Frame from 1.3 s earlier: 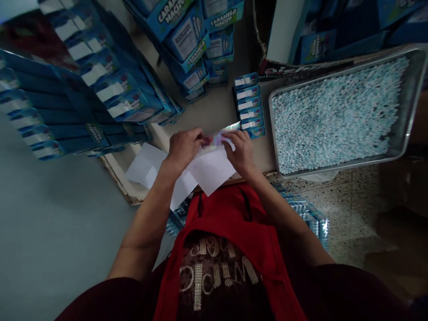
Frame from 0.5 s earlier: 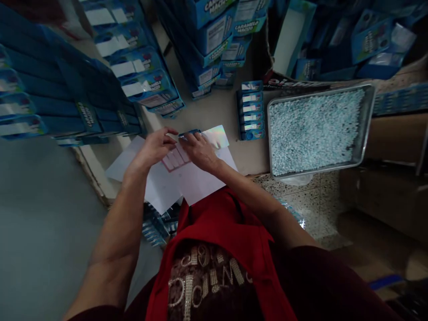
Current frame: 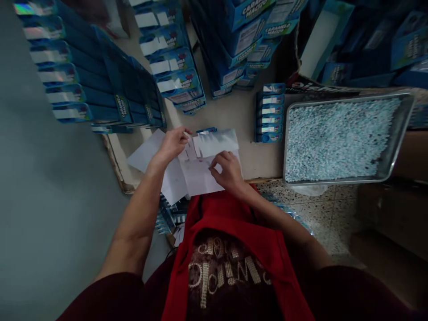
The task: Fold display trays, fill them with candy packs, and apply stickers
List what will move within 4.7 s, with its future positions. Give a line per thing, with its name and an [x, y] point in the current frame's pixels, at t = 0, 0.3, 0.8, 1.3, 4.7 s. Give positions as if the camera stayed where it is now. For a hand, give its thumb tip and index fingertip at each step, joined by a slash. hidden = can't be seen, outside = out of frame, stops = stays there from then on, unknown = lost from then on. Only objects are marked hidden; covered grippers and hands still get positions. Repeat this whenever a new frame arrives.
holographic sticker strip: [207, 145] [196, 141] stops
small holographic sticker: [211, 166] [234, 158] [267, 141] [267, 138] hidden
left hand: [186, 142]/[191, 135] [225, 147]/[224, 145] [259, 142]/[258, 146] [257, 139]/[256, 142] [151, 112]/[157, 116]
right hand: [211, 167]/[211, 167] [240, 163]/[245, 165] [274, 139]/[274, 142] [272, 135]/[272, 140] [175, 97]/[186, 95]

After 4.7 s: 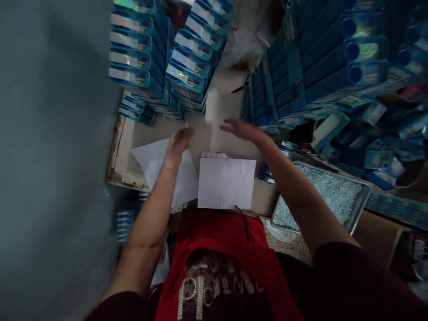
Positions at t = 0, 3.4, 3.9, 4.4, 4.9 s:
holographic sticker strip: [214, 155] [238, 154] [198, 237] [215, 226] [190, 202]
white paper sheet: [226, 183] [242, 182] [215, 212] [209, 213] [203, 213]
blue display tray of candy packs: hidden [310, 37] [212, 156] [216, 167] [216, 167]
right hand: [219, 122]/[223, 121] [294, 124]/[288, 130] [219, 201]/[219, 200] [238, 209]/[238, 208] [204, 188]/[210, 184]

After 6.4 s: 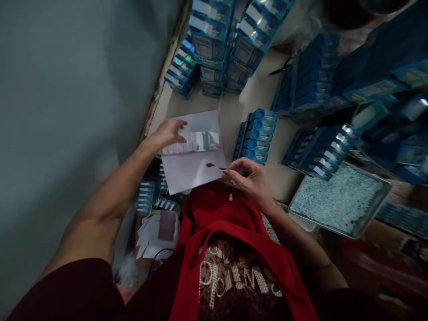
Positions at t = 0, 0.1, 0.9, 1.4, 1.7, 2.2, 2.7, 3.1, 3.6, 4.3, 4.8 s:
holographic sticker strip: [191, 143] [189, 132] [190, 118] [190, 118] [190, 118] [190, 118] [190, 118] [190, 118] [190, 128] [190, 142] [189, 137]
small holographic sticker: [215, 167] [232, 158] [259, 115] [259, 115] [263, 115] stops
small holographic sticker: hidden hidden [269, 132] [267, 133] [278, 129] [270, 124] [262, 122] [261, 125] stops
left hand: [194, 142]/[194, 132] [210, 132]/[206, 123] [255, 111]/[247, 110] [258, 112]/[248, 113] [246, 114]/[235, 113] [267, 122]/[256, 130] [257, 119]/[248, 124] [255, 124]/[245, 126] [190, 131]/[189, 121] [192, 133]/[191, 135] [184, 127]/[185, 130]
right hand: [224, 169]/[227, 172] [240, 158]/[244, 162] [271, 112]/[269, 117] [267, 115]/[272, 116] [277, 110]/[284, 115] [276, 109]/[282, 115] [267, 121]/[276, 122] [265, 124]/[279, 126] [268, 127]/[274, 123] [196, 130]/[191, 125] [202, 150]/[200, 150]

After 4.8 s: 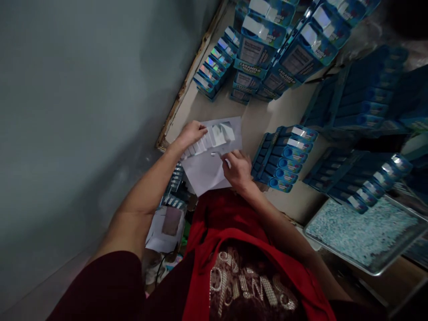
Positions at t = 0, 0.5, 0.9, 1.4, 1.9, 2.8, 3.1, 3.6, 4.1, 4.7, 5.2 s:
holographic sticker strip: [207, 141] [203, 133] [203, 133] [203, 133] [203, 133] [210, 147] [211, 149] stops
small holographic sticker: [216, 154] [243, 159] [284, 162] [296, 153] [289, 153] stops
left hand: [206, 132]/[207, 135] [231, 135]/[229, 135] [278, 153]/[266, 154] [288, 148]/[278, 149] [279, 149]/[269, 146] [216, 139]/[217, 139] [218, 140]/[215, 142] [214, 143]/[214, 144] [213, 142]/[213, 141] unknown
right hand: [224, 160]/[221, 159] [248, 164]/[251, 169] [288, 162]/[285, 166] [297, 153]/[294, 156] [294, 151]/[309, 154] [229, 140]/[223, 133] [223, 143]/[217, 133] [223, 147]/[221, 138] [222, 155]/[225, 152] [223, 154]/[223, 151] [221, 150]/[221, 141]

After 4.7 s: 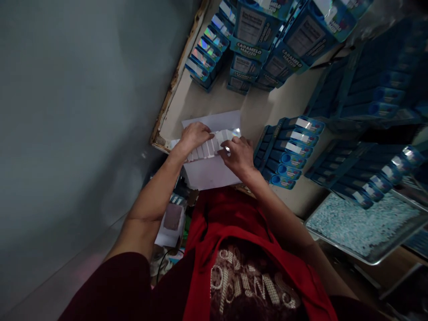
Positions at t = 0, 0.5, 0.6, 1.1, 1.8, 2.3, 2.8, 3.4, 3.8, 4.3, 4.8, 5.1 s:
holographic sticker strip: [207, 146] [207, 145] [208, 145] [207, 130] stops
small holographic sticker: hidden hidden hidden [233, 147] [271, 170] [284, 161] [284, 158] [289, 159] stops
small holographic sticker: [225, 151] hidden hidden hidden hidden hidden hidden [312, 179] [307, 189] [292, 174] [290, 172] [284, 169]
right hand: [221, 149]/[222, 146] [219, 145]/[218, 136] [220, 147]/[220, 139] [237, 152]/[240, 154] [283, 174]/[281, 176] [298, 164]/[294, 167] [293, 159]/[291, 163] [315, 164]/[318, 174] [305, 185]/[308, 177] [290, 172]/[301, 169] stops

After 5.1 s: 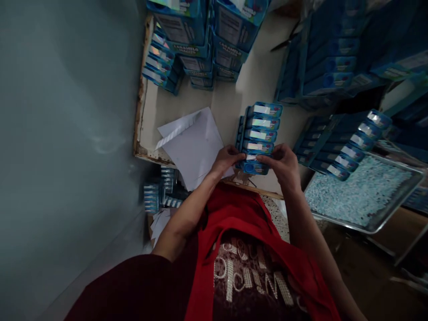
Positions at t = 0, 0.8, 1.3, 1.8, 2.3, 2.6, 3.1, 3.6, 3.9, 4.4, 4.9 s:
holographic sticker strip: [179, 129] [191, 146] [188, 134] [192, 127] [190, 133] [190, 138] [186, 146] [177, 132] stops
small holographic sticker: hidden hidden hidden hidden hidden hidden hidden [211, 166] [232, 173] [240, 176] [247, 170]
left hand: [246, 151]/[235, 152] [196, 131]/[191, 133] [191, 132]/[186, 121] [193, 125]/[185, 120] [196, 125]/[199, 125] [193, 125]/[195, 127] [193, 130]/[196, 133] [200, 121]/[196, 118] [230, 179]/[227, 171] [235, 176]/[228, 177] [243, 170]/[235, 171]
right hand: [258, 156]/[273, 155] [210, 137]/[204, 134] [197, 126]/[193, 117] [203, 116]/[198, 112] [206, 112]/[203, 112] [203, 119]/[196, 110] [208, 137]/[196, 129] [218, 154]/[221, 159] [238, 165]/[240, 167] [249, 173]/[249, 174] [256, 169]/[255, 172]

